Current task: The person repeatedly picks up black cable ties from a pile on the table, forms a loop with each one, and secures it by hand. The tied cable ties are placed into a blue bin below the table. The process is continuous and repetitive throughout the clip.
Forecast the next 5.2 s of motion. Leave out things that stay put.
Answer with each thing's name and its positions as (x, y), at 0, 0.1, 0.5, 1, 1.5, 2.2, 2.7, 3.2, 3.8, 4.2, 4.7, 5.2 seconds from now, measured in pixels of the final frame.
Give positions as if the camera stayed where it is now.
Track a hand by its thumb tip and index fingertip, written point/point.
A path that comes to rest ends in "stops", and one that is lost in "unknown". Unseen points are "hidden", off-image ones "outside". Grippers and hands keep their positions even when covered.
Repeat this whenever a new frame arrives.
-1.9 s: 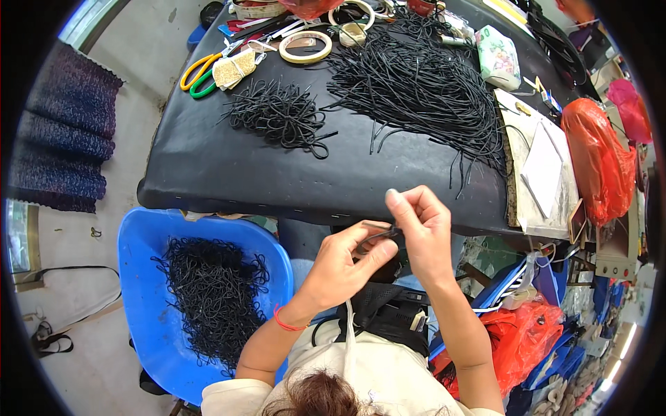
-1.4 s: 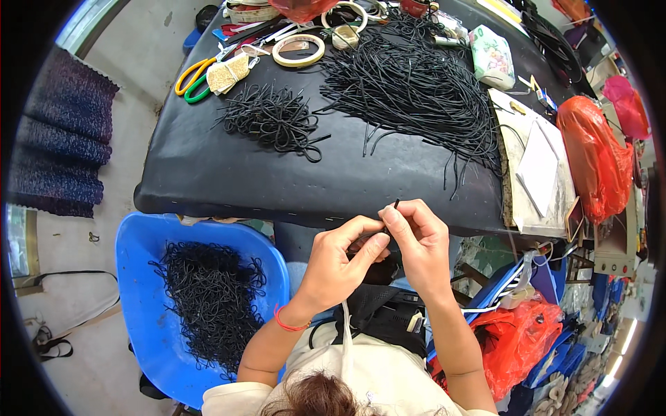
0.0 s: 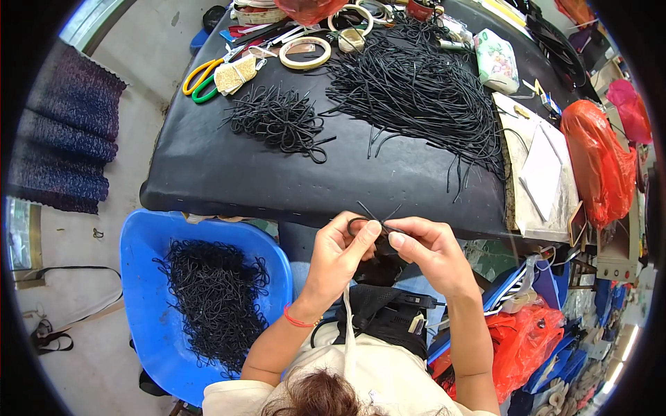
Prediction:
black cord tie: (379, 224) (377, 215) (376, 233) (384, 235) (390, 223) (383, 223) (270, 134) hidden hidden hidden hidden hidden
black cord tie: hidden hidden hidden hidden hidden hidden (454, 163) (424, 193) (376, 167) (359, 184) (374, 200) (379, 206)
left hand: (372, 225)/(379, 226) (369, 213)/(379, 210) (386, 240)/(394, 236) (385, 238)/(393, 226) (384, 229)/(386, 223) (376, 226)/(380, 218) (277, 140)/(257, 125) (402, 193)/(413, 175) (378, 202)/(388, 196) (361, 194)/(371, 192) (372, 212)/(378, 212) (371, 217)/(378, 201)
right hand: (394, 238)/(385, 231) (390, 232)/(384, 228) (389, 224)/(381, 219) (399, 206)/(398, 204) (395, 222)/(401, 220) (391, 231)/(387, 226) (464, 152)/(465, 148) (436, 197)/(438, 187) (415, 190)/(414, 176) (395, 213)/(394, 199) (409, 220)/(406, 205) (396, 224)/(390, 215)

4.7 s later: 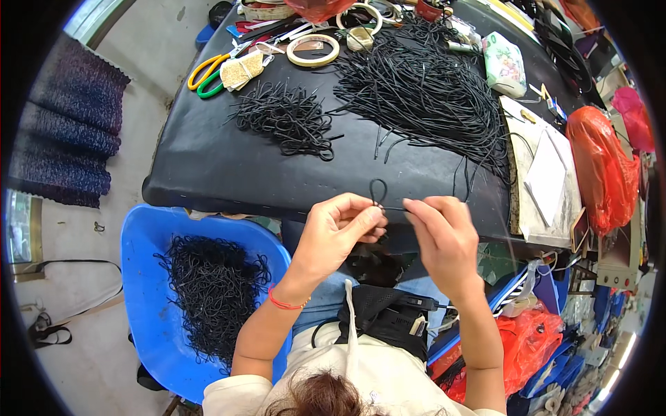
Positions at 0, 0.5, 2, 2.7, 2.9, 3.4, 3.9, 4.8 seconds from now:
black cord tie: (379, 202) (384, 208) (391, 240) (395, 245) (403, 252) (390, 232) (384, 229) (389, 237)
left hand: (377, 214)/(383, 214) (376, 219)/(383, 202) (386, 248)/(384, 232) (391, 255)/(392, 254) (395, 264)/(397, 257) (385, 240)/(388, 236) (377, 233)/(382, 237) (390, 238)/(402, 242)
right hand: (413, 222)/(411, 207) (400, 226)/(395, 217) (406, 212)/(399, 227) (405, 220)/(412, 247) (413, 212)/(418, 241) (400, 237)/(396, 233) (396, 244)/(388, 233) (404, 225)/(391, 215)

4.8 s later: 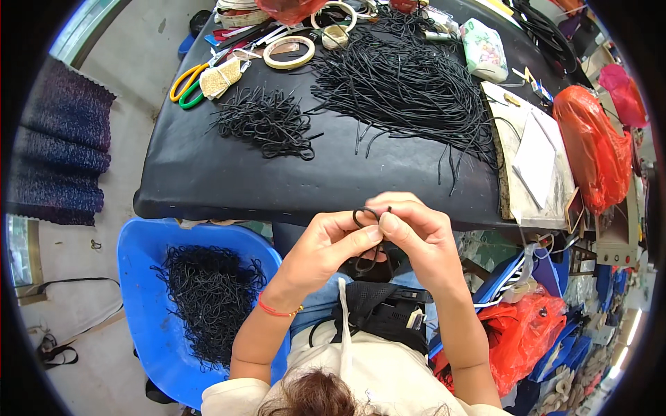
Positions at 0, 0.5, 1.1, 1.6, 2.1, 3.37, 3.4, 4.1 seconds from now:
black cord tie: (373, 231) (383, 240) (380, 218) (380, 213) (389, 224) (297, 150) (297, 150) hidden
black cord tie: hidden hidden hidden hidden hidden (389, 170) (383, 166) (354, 175)
left hand: (376, 232)/(388, 235) (377, 239)/(389, 237) (375, 224)/(378, 224) (372, 216)/(376, 217) (379, 231)/(384, 222) (364, 206)/(369, 201) (365, 201)/(370, 197) (348, 178)/(359, 176)
right hand: (388, 218)/(375, 209) (397, 202)/(377, 219) (390, 227)/(385, 221) (397, 213)/(386, 212) (396, 204)/(397, 222) (420, 167)/(422, 156) (413, 168)/(414, 157) (390, 187)/(389, 174)

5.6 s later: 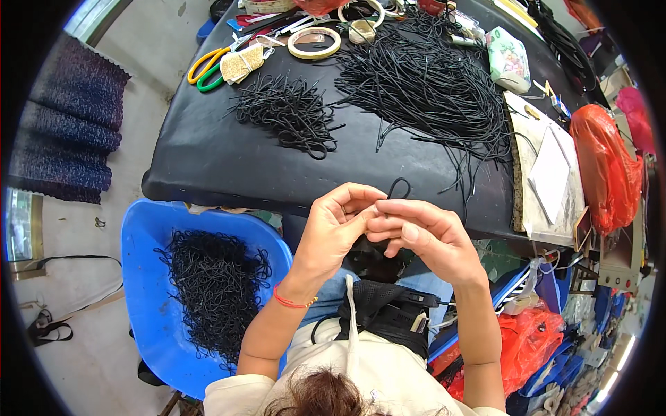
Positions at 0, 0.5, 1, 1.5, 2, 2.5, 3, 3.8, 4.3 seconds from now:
black cord tie: (391, 197) (391, 199) (387, 197) (395, 200) (387, 225) (392, 234) (396, 241) (406, 224) (402, 226)
left hand: (378, 205)/(380, 192) (381, 208)/(382, 194) (378, 204)/(380, 193) (386, 211)/(383, 198) (384, 231)/(387, 217) (396, 247)/(395, 232) (398, 251)/(395, 243) (399, 237)/(402, 234) (399, 235)/(398, 231)
right hand: (404, 223)/(382, 209) (392, 214)/(396, 213) (394, 221)/(389, 204) (397, 209)/(400, 210) (393, 211)/(391, 204) (395, 204)/(401, 214) (404, 222)/(404, 239) (421, 207)/(419, 217) (410, 225)/(410, 228)

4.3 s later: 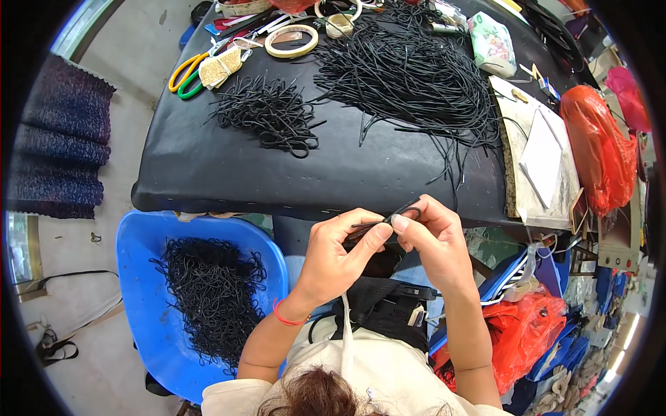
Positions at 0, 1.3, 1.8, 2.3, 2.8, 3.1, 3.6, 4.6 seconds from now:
black cord tie: (388, 219) (368, 201) (388, 237) (387, 218) (397, 233) (270, 147) (281, 150) (281, 150)
black cord tie: hidden hidden hidden hidden hidden (442, 144) (416, 146) (350, 176)
left hand: (386, 230)/(386, 225) (363, 200)/(378, 196) (381, 233)/(394, 233) (381, 222)/(386, 209) (386, 238)/(388, 229) (283, 147)/(272, 137) (346, 177)/(344, 151) (344, 182)/(353, 179)
right hand: (397, 218)/(398, 222) (393, 223)/(387, 211) (402, 196)/(385, 212) (400, 207)/(390, 204) (398, 205)/(405, 210) (440, 145)/(448, 134) (428, 155)/(423, 147) (375, 192)/(371, 180)

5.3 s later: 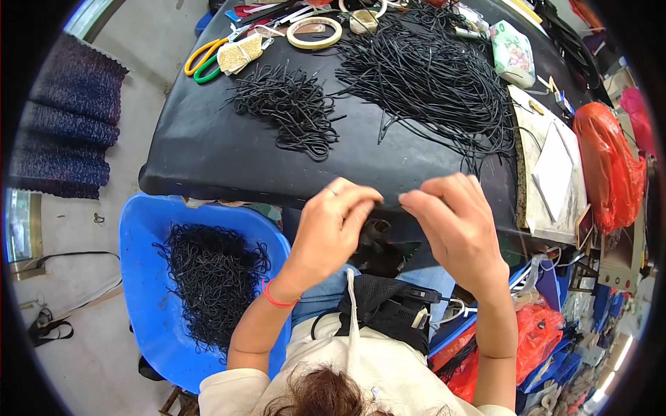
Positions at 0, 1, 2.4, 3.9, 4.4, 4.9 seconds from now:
black cord tie: (390, 206) (390, 197) (398, 220) (391, 215) (379, 197) (402, 206)
left hand: (373, 208)/(377, 203) (379, 212)/(382, 201) (396, 235)/(400, 227) (391, 213)/(406, 223) (379, 203)/(394, 195) (393, 211)/(395, 203)
right hand: (421, 203)/(417, 192) (386, 198)/(399, 201) (408, 190)/(409, 212) (406, 195)/(390, 199) (438, 175)/(410, 174) (412, 212)/(408, 209)

